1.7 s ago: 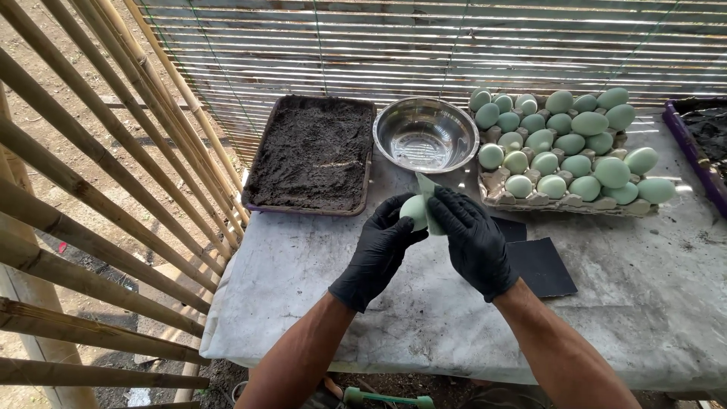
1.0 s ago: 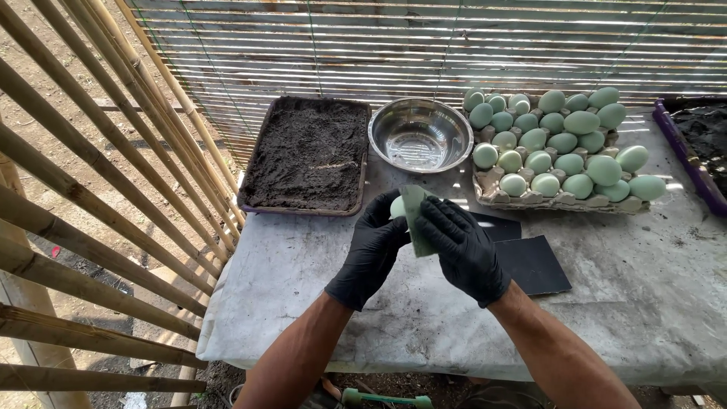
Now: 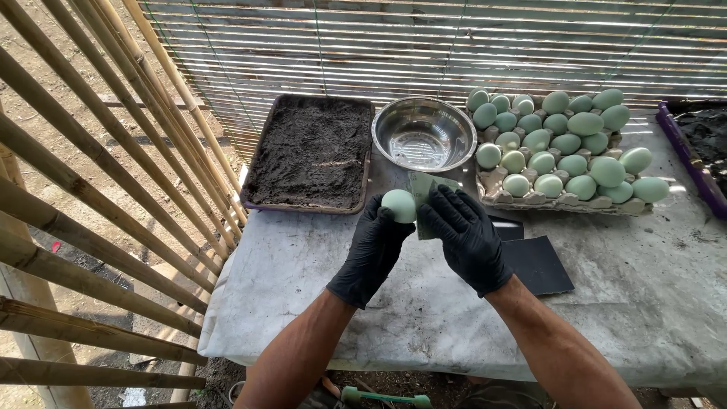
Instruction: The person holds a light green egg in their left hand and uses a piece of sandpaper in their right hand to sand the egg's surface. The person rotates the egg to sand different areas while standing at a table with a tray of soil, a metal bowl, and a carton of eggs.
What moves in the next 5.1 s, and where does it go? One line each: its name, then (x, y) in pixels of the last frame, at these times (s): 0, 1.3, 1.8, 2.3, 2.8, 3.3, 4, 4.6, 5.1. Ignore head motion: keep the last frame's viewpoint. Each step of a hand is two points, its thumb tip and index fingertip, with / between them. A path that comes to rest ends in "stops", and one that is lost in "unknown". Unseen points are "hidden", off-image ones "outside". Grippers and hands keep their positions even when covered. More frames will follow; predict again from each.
green-backed sandpaper piece: (429, 201) (422, 200) (417, 218) (417, 213) (417, 215) (421, 207) (426, 200) stops
left hand: (389, 204)/(391, 196) (405, 207)/(398, 181) (404, 211)/(399, 189) (400, 204)/(401, 185) (410, 209)/(405, 185) (420, 215)/(410, 186) (420, 216)/(413, 189) (419, 214)/(413, 190) (409, 209)/(412, 194)
right hand: (444, 226)/(419, 209) (436, 223)/(422, 199) (436, 240)/(408, 224) (435, 237)/(411, 220) (432, 238)/(411, 218) (436, 233)/(417, 211) (440, 224)/(426, 202) (438, 226)/(424, 202) (443, 223)/(429, 199)

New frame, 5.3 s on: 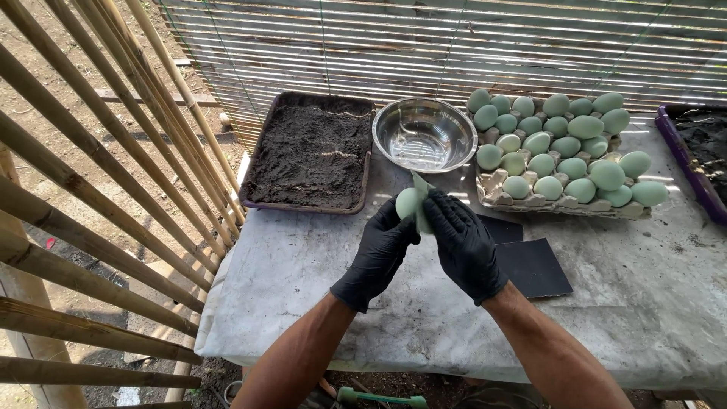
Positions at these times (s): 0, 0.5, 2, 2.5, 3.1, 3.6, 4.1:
left hand: (416, 213)/(413, 195) (421, 217)/(415, 194) (408, 208)/(404, 193) (415, 218)/(409, 195) (414, 212)/(410, 190) (431, 227)/(408, 190) (428, 222)/(414, 192)
right hand: (437, 224)/(422, 203) (437, 234)/(412, 218) (440, 223)/(428, 200) (444, 219)/(431, 194) (448, 218)/(431, 194) (445, 218)/(428, 197) (442, 237)/(417, 220)

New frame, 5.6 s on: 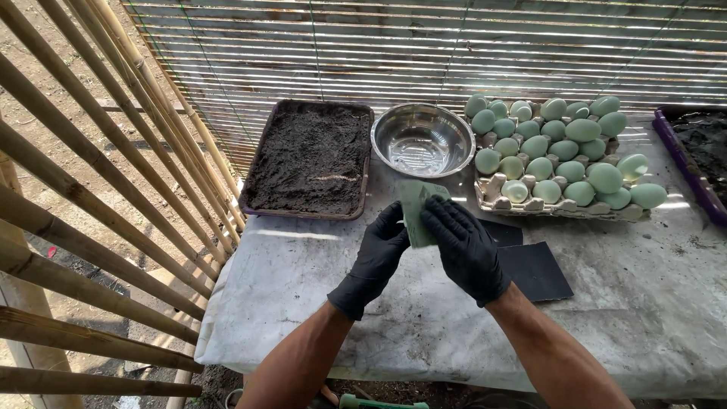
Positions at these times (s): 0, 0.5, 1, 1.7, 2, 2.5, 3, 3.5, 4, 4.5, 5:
green-backed sandpaper piece: (420, 211) (411, 225) (413, 223) (421, 218) (421, 218) (428, 208) (423, 213) stops
left hand: (421, 221)/(413, 197) (414, 221)/(409, 197) (426, 225)/(415, 196) (414, 216)/(412, 196) (412, 214)/(412, 196) (412, 216)/(415, 197) (418, 218)/(413, 194) (422, 219)/(414, 194) (412, 216)/(405, 189) (408, 214)/(404, 193) (399, 207)/(403, 195)
right hand: (439, 236)/(421, 215) (431, 250)/(410, 235) (435, 244)/(415, 231) (438, 238)/(418, 215) (436, 236)/(414, 213) (436, 227)/(425, 199) (435, 234)/(418, 207) (432, 237)/(415, 212) (429, 239)/(412, 216) (432, 237)/(414, 214) (436, 235)/(417, 214)

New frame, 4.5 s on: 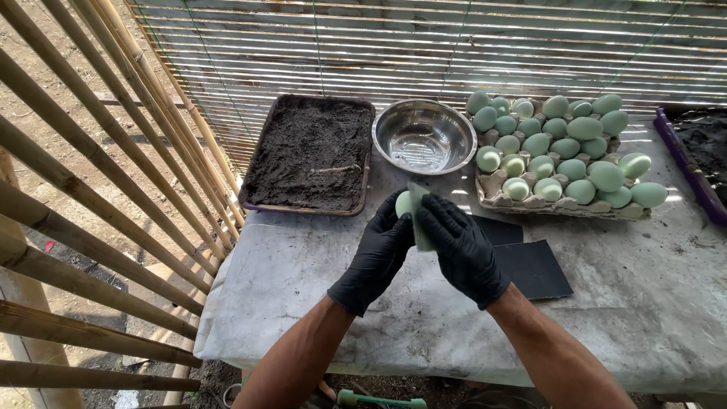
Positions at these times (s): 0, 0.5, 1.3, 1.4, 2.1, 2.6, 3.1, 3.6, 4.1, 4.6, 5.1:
light green egg: (404, 206) (405, 208) (395, 202) (396, 196) (404, 203) (404, 204) (404, 205) (405, 199) (406, 198) (408, 210) (414, 217)
green-backed sandpaper piece: (421, 215) (423, 212) (424, 216) (414, 226) (435, 211) (436, 207) (432, 212) (421, 224) (420, 226) (433, 216) (437, 205)
left hand: (409, 211)/(405, 190) (400, 204)/(404, 192) (388, 196)/(393, 185) (391, 198)/(395, 188) (399, 196)/(406, 192) (403, 193)/(413, 194) (401, 194)/(413, 196) (404, 197)/(411, 190) (411, 194)/(416, 187) (402, 195)/(409, 189) (405, 207)/(418, 202)
right hand: (433, 235)/(415, 211) (437, 233)/(418, 211) (435, 236)/(409, 219) (428, 246)/(401, 234) (441, 233)/(416, 215) (440, 231)/(416, 217) (436, 234)/(411, 222) (426, 248)/(400, 240) (426, 251)/(401, 241) (438, 238)/(415, 223) (447, 230)/(429, 208)

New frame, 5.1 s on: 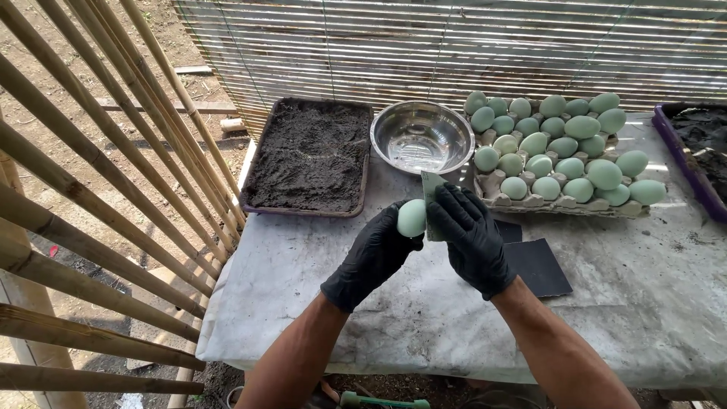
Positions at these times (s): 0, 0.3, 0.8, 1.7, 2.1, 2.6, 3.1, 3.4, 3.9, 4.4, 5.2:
light green egg: (412, 217) (416, 222) (407, 196) (399, 198) (403, 201) (409, 207) (408, 206) (411, 213) (406, 218) (404, 209) (408, 207)
green-backed sandpaper piece: (435, 204) (435, 204) (417, 227) (426, 217) (436, 215) (434, 203) (432, 206) (432, 204) (424, 222) (418, 214) (426, 208)
left hand: (403, 207)/(416, 202) (405, 207)/(417, 199) (397, 204)/(403, 191) (394, 199)/(401, 186) (402, 208)/(406, 190) (409, 214)/(408, 184) (411, 213)/(410, 187) (417, 220)/(410, 189) (421, 223)/(410, 189) (409, 214)/(410, 191) (411, 211)/(412, 191)
right hand: (445, 229)/(427, 208) (444, 229)/(427, 205) (425, 253)/(399, 246) (430, 242)/(404, 236) (435, 236)/(413, 225) (444, 230)/(427, 206) (436, 235)/(419, 212) (436, 230)/(422, 207) (432, 245)/(415, 223) (427, 238)/(411, 216) (430, 235)/(414, 213)

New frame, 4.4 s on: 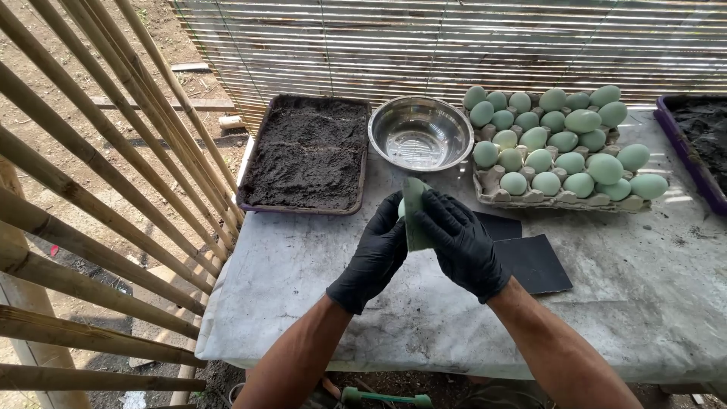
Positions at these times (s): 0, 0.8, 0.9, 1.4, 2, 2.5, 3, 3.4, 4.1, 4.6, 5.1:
light green egg: (402, 208) (407, 205) (405, 204) (397, 201) (406, 209) (416, 214) (408, 207) (402, 201) hidden hidden (407, 208)
green-backed sandpaper piece: (417, 212) (425, 206) (421, 217) (421, 212) (421, 206) (421, 194) (414, 213) (420, 198) (410, 218) (409, 219) (422, 203)
left hand: (408, 212)/(408, 190) (409, 210)/(410, 189) (409, 211)/(410, 191) (394, 202)/(399, 189) (409, 213)/(409, 193) (419, 223)/(411, 193) (408, 212)/(405, 187) (401, 204)/(400, 187) (396, 199)/(402, 188) (394, 200)/(407, 194) (403, 202)/(410, 185)
right hand: (426, 237)/(409, 215) (428, 234)/(413, 211) (424, 244)/(405, 226) (424, 241)/(405, 220) (424, 235)/(409, 215) (432, 219)/(425, 195) (425, 238)/(403, 221) (435, 221)/(419, 199) (419, 244)/(395, 234) (424, 246)/(397, 235) (432, 237)/(418, 213)

